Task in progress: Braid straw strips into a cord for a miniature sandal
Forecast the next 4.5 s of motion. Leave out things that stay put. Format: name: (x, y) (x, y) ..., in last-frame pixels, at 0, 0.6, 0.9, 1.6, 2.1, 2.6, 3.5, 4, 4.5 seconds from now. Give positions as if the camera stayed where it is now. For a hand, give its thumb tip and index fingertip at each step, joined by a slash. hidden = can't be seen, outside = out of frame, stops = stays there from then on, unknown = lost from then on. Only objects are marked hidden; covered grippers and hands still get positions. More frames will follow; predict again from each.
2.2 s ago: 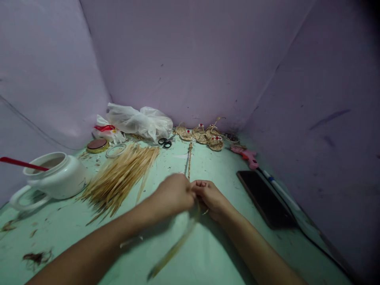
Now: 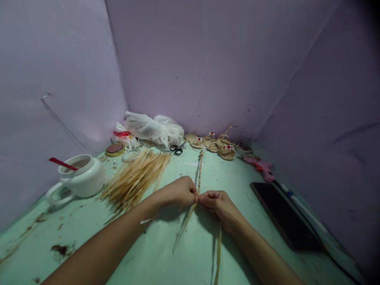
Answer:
flat straw strip: (158, 180) (156, 171) (161, 207) (167, 204) (191, 205) (177, 210) (170, 218) (170, 222) (210, 255)
left hand: (193, 201)/(193, 207) (166, 165)/(166, 166) (176, 191)/(173, 194) (188, 198)/(187, 203) (192, 205)/(190, 201) (193, 200)/(192, 202) (195, 203)/(194, 205) (193, 203)/(192, 204) (201, 204)/(198, 205)

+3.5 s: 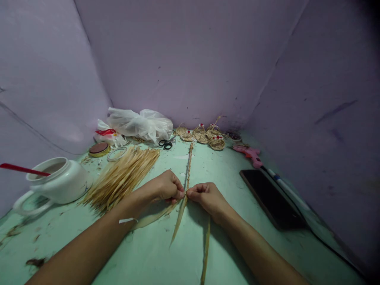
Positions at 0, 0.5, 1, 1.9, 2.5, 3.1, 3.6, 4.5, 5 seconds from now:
flat straw strip: (151, 217) (153, 221) (191, 248) (221, 236) (199, 241) (175, 246) (164, 244) hidden hidden
left hand: (183, 197)/(183, 200) (182, 198)/(181, 199) (190, 197)/(187, 199) (190, 195)/(188, 197) (189, 196)/(188, 196) (192, 194)/(187, 196) (189, 197)/(187, 199) (196, 217)/(196, 218) (185, 198)/(183, 203)
right hand: (186, 193)/(188, 197) (186, 194)/(187, 197) (190, 193)/(189, 194) (191, 193)/(191, 197) (193, 198)/(192, 203) (193, 203)/(189, 212) (187, 193)/(190, 200) (185, 194)/(187, 195) (187, 195)/(184, 200)

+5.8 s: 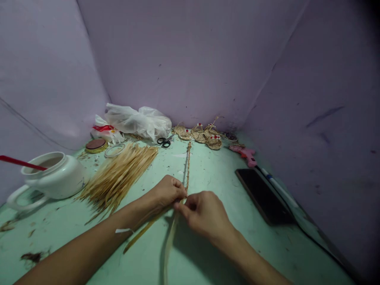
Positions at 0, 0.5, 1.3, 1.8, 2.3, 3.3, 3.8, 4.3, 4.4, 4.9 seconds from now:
left hand: (183, 197)/(185, 199) (183, 198)/(184, 202) (191, 215)/(187, 218) (188, 195)/(184, 198) (187, 197)/(182, 202) (185, 198)/(183, 199) (177, 205)/(175, 210) (193, 226)/(188, 230) (187, 200)/(182, 209) (182, 202)/(179, 205)
right hand: (184, 200)/(187, 209) (184, 194)/(188, 200) (185, 196)/(186, 199) (184, 195)/(186, 198) (187, 194)/(188, 200) (190, 185)/(191, 190) (186, 200)/(189, 203) (181, 196)/(181, 200) (181, 196)/(183, 201) (185, 204)/(182, 205)

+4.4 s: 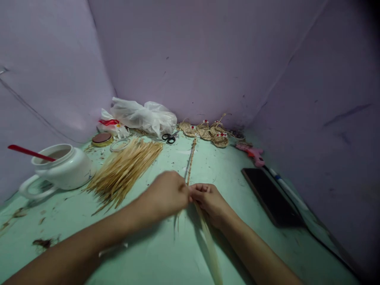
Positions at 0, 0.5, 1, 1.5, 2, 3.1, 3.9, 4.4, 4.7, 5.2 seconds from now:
left hand: (192, 196)/(187, 205) (186, 198)/(184, 202) (190, 200)/(188, 205) (189, 200)/(187, 202) (178, 200)/(177, 206) (145, 157)/(144, 157) (133, 159)/(129, 160) unknown
right hand: (186, 192)/(188, 197) (190, 200)/(187, 202) (193, 215)/(189, 215) (194, 191)/(193, 195) (187, 198)/(189, 201) (189, 197)/(191, 202) (186, 197)/(190, 202) (186, 197)/(189, 202) (187, 198)/(191, 202) (187, 199)/(194, 204)

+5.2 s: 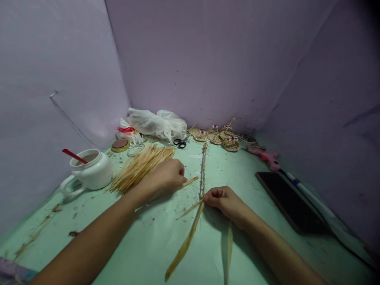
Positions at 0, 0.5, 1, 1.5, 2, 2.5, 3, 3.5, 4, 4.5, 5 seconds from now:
flat straw strip: (169, 192) (183, 211) (193, 208) (189, 209) (187, 211) (175, 216) (159, 234) (201, 240) (211, 242) (237, 241) (245, 256)
left hand: (183, 180)/(181, 180) (186, 201)/(189, 205) (193, 204)/(193, 205) (195, 200)/(196, 203) (200, 198)/(198, 204) (199, 201)/(196, 206) (198, 198)/(196, 200) (208, 198)/(201, 197) (208, 198)/(204, 201) (207, 200)/(204, 202) (206, 201)/(206, 204)
right hand: (202, 200)/(208, 205) (203, 198)/(206, 203) (207, 201)/(211, 205) (205, 198)/(208, 203) (205, 198)/(208, 202) (202, 197)/(205, 201) (201, 196)/(204, 201) (203, 196)/(206, 199) (207, 195)/(211, 201) (208, 197)/(208, 202) (213, 204)/(212, 210)

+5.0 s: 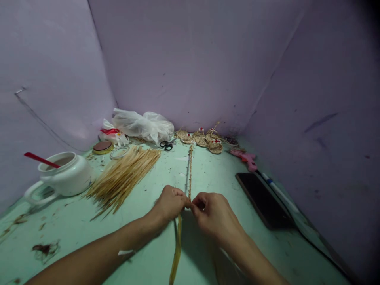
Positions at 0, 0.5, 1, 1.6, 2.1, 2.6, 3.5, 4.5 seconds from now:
flat straw strip: (218, 255) (196, 253) (174, 251) (171, 267) hidden hidden hidden hidden
left hand: (187, 203)/(186, 207) (183, 196)/(182, 201) (186, 202)/(184, 206) (178, 209)/(179, 212) (188, 226)/(189, 231) (182, 207)/(178, 214) (185, 208)/(184, 215) (179, 209)/(175, 216)
right hand: (192, 206)/(192, 212) (179, 209)/(175, 208) (184, 195)/(185, 204) (181, 200)/(181, 207) (182, 200)/(180, 204) (186, 206)/(185, 214) (185, 231)/(182, 226) (184, 207)/(187, 211)

